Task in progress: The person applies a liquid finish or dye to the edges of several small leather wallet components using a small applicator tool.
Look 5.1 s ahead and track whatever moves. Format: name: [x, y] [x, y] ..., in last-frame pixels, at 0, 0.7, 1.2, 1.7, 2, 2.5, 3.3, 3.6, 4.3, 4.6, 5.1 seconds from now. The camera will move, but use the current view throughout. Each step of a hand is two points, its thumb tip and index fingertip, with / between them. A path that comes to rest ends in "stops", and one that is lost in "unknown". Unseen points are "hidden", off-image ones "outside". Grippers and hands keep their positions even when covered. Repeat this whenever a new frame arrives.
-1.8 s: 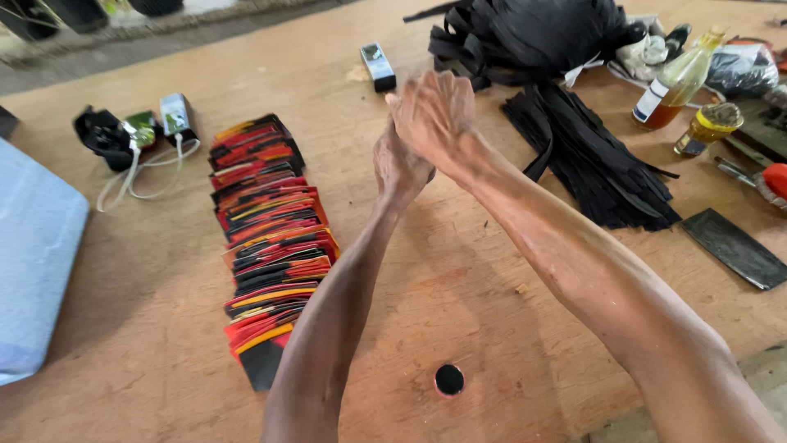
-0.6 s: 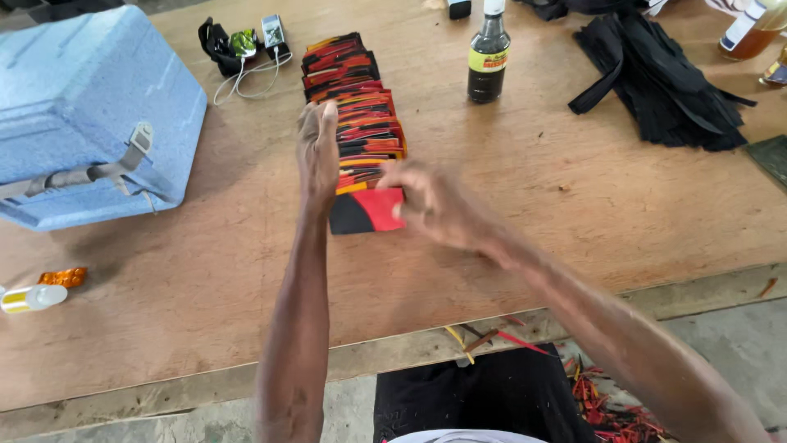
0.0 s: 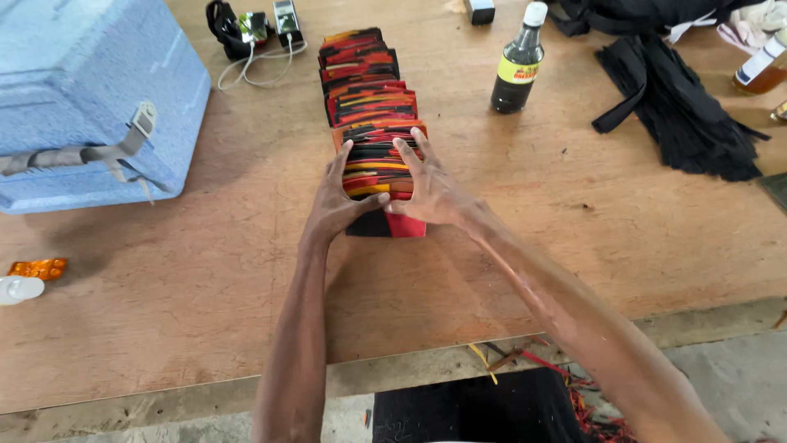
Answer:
row of stacked leather pieces: [371, 126] [389, 132] [390, 146] [399, 155] [419, 185] [411, 163] [425, 149] [435, 151] [431, 159] stops
small yellow applicator: [585, 206] [585, 206] [585, 206] [585, 206] [585, 206] [585, 206] [585, 206] [585, 206] [551, 237] [544, 241] [541, 241]
black and red leather piece: [386, 224] [386, 224] [386, 224] [386, 224] [414, 279] [414, 280] [451, 243] [460, 243] [449, 253] [453, 253] [441, 262]
left hand: [390, 200]/[346, 142] [370, 25]/[355, 29] [378, 46]/[363, 44] [410, 56]/[381, 66] [435, 64]/[405, 68] [410, 291]/[360, 207] [451, 242]/[415, 177] [460, 253]/[404, 197] [436, 269]/[398, 261] [430, 269]/[405, 259] [403, 264]/[391, 258]
right hand: [388, 211]/[402, 138] [403, 219]/[389, 139] [412, 223]/[395, 152] [404, 227]/[390, 165] [419, 281]/[401, 212] [421, 280]/[395, 212] [539, 130]/[535, 119] [629, 186]/[619, 170] [554, 236]/[548, 228] [555, 243]/[542, 233] [545, 244]/[545, 237]

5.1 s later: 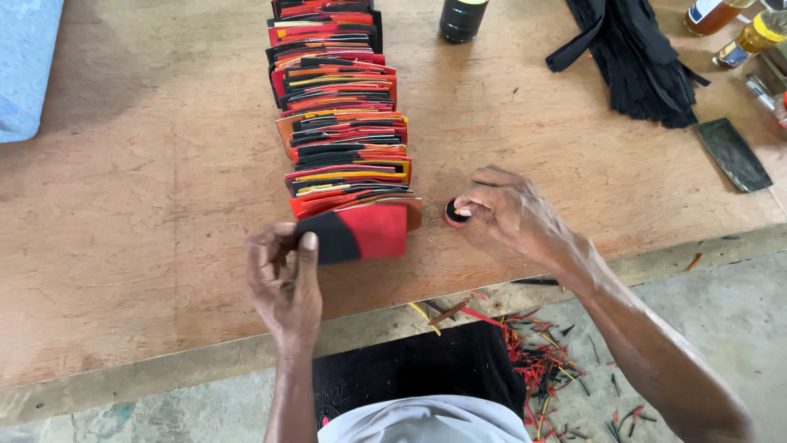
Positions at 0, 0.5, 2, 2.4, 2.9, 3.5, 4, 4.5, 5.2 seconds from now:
small yellow applicator: [459, 210] [456, 211] hidden hidden [476, 252] [478, 236] [473, 229] [468, 229] [473, 256]
black and red leather piece: [352, 234] [341, 259] [452, 299] [455, 317] [458, 342] [419, 291] [422, 286] [427, 284] [427, 259]
small red cap of black dye: [456, 212] [456, 212] [456, 215] [461, 229] [469, 249] [465, 255] stops
left hand: [307, 238]/[291, 232] [323, 255]/[306, 232] [459, 299]/[468, 274] [461, 318]/[467, 292] [466, 341]/[472, 313] [431, 284]/[423, 251] [434, 278]/[432, 241] [440, 278]/[436, 240] [438, 256]/[429, 217]
right hand: [463, 213]/[464, 205] [462, 212]/[462, 203] [477, 212]/[464, 206] [480, 226]/[465, 219] [487, 249]/[470, 236] [482, 236]/[483, 226] [475, 227]/[477, 208] [470, 227]/[477, 204] [475, 254]/[482, 231]

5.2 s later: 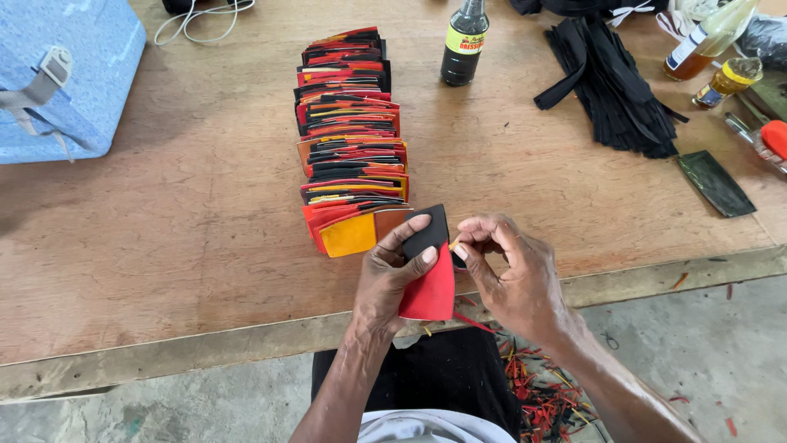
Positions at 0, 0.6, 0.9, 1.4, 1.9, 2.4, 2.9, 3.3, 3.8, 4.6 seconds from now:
row of stacked leather pieces: [350, 135] [350, 135] [350, 135] [350, 135] [350, 135] [350, 135] [350, 135] [350, 135] [350, 135] [356, 119]
small yellow applicator: [455, 244] [455, 263] [453, 279] [461, 212] [450, 211] [437, 255] [433, 311] [490, 250] [494, 239] [486, 235]
black and red leather piece: [428, 263] [422, 245] [415, 240] [420, 267] [423, 271] [409, 246] [369, 229] [253, 237] [270, 260] [274, 263]
yellow and brown leather piece: [363, 231] [363, 231] [363, 231] [363, 231] [363, 231] [363, 231] [363, 231] [363, 231] [363, 231] [380, 200]
left hand: [433, 254]/[427, 222] [422, 233]/[409, 202] [412, 227]/[398, 197] [423, 259]/[421, 227] [427, 263]/[424, 231] [410, 239]/[404, 206] [362, 226]/[333, 179] [241, 241]/[258, 241] [235, 279]/[276, 270] [382, 191]/[359, 131]
right hand: [462, 247]/[467, 227] [462, 267]/[468, 246] [457, 283]/[464, 263] [466, 214]/[479, 195] [454, 212]/[464, 193] [441, 260]/[449, 238] [442, 314]/[445, 292] [500, 254]/[509, 235] [504, 241]/[513, 223] [493, 237]/[500, 219]

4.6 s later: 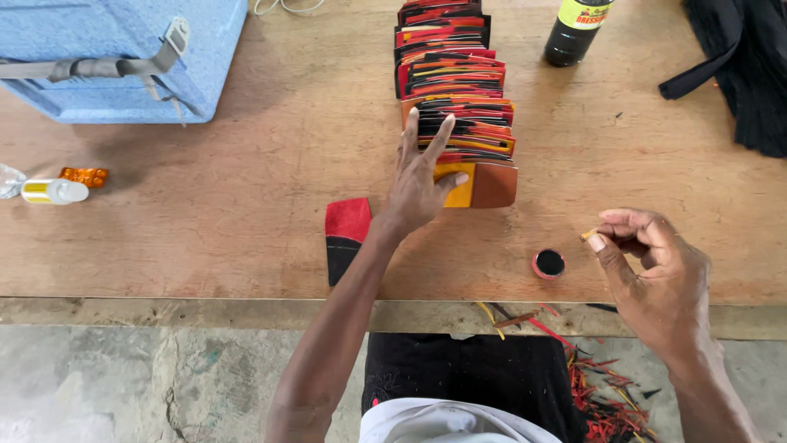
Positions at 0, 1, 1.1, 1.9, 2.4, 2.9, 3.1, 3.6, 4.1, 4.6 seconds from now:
row of stacked leather pieces: [453, 96] [464, 103] [462, 100] [472, 97] [486, 91] stops
small yellow applicator: [588, 234] [603, 236] [604, 235] [578, 228] [576, 232] [590, 232] [589, 240] [566, 248] [564, 256] [559, 258]
black and red leather piece: [348, 237] [348, 237] [348, 237] [348, 237] [346, 235] [435, 262] [448, 263] [447, 228] stops
yellow and brown leather piece: [473, 185] [488, 226] [488, 218] [485, 185] [481, 182] [481, 182] [481, 182] [481, 182] [493, 181] [493, 183]
left hand: [469, 175]/[453, 109] [470, 256]/[484, 216] [465, 239]/[481, 206] [465, 178]/[469, 117] [331, 219]/[313, 201] [413, 242]/[419, 230] [431, 241]/[432, 230] [452, 214]/[452, 189] [457, 199]/[459, 164] [452, 191]/[457, 166]
right hand: [596, 237]/[608, 218] [612, 241]/[625, 221] [613, 240]/[627, 219] [587, 232]/[598, 214] [582, 236]/[595, 219] [597, 236]/[610, 217] [596, 241]/[605, 221] [579, 254]/[570, 231] [571, 255]/[562, 229] [563, 261]/[555, 232]

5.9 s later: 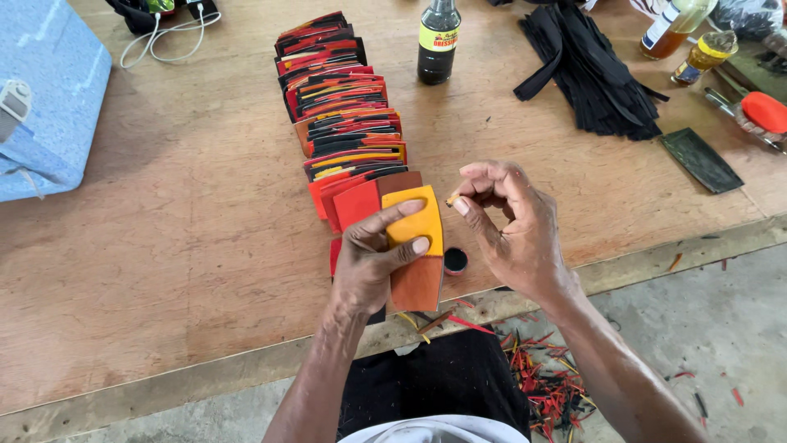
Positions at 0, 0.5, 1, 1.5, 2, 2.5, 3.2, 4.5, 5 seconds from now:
small yellow applicator: [451, 198] [453, 189] [448, 193] [442, 208] [439, 225] [436, 246] [489, 251] [499, 238] [458, 257]
yellow and brown leather piece: [416, 249] [419, 255] [420, 249] [412, 227] [402, 210] [394, 203] [336, 283] [351, 285] [353, 283]
left hand: [425, 245]/[419, 205] [428, 252]/[427, 208] [428, 247]/[425, 200] [423, 233]/[412, 177] [412, 214]/[394, 160] [404, 206]/[384, 153] [345, 298]/[347, 296] [330, 327]/[365, 290] [329, 271]/[344, 261]
right hand: [458, 201]/[469, 171] [460, 193]/[472, 161] [457, 196]/[469, 166] [450, 211]/[457, 182] [444, 230]/[451, 202] [440, 250]/[446, 223] [495, 251]/[503, 225] [505, 240]/[513, 215] [464, 257]/[453, 226]

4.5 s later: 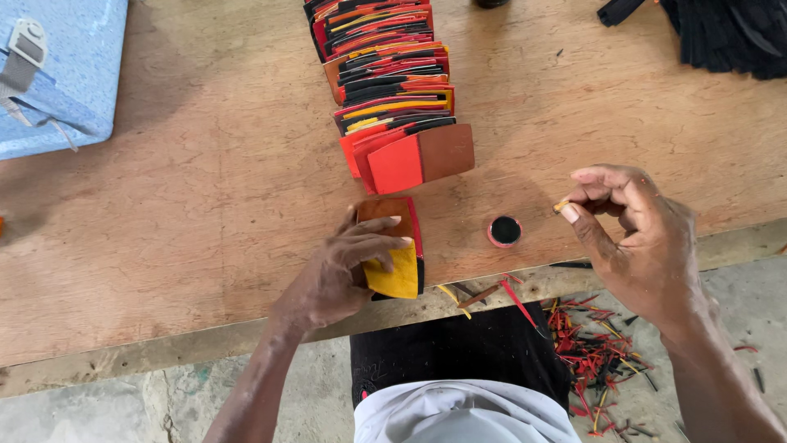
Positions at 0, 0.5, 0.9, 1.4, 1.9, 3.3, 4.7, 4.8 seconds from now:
small yellow applicator: [561, 206] [508, 224] [509, 228] [510, 220] [542, 152] [517, 125] [475, 203] [493, 211]
red and brown leather piece: [421, 158] [421, 158] [427, 155] [425, 154] [441, 169] [474, 195] [426, 138] [405, 136]
left hand: [365, 289]/[403, 254] [365, 232]/[381, 223] [396, 182]/[385, 135] [396, 155]/[371, 134] [435, 138]/[430, 111] [478, 182]/[472, 125] [425, 123]/[391, 64] [413, 134]/[354, 54]
right hand: [569, 208]/[582, 178] [514, 224]/[505, 189] [514, 228]/[503, 192] [519, 223]/[512, 186] [551, 152]/[562, 123] [524, 131]/[548, 105] [485, 209]/[498, 189] [503, 207]/[513, 191]

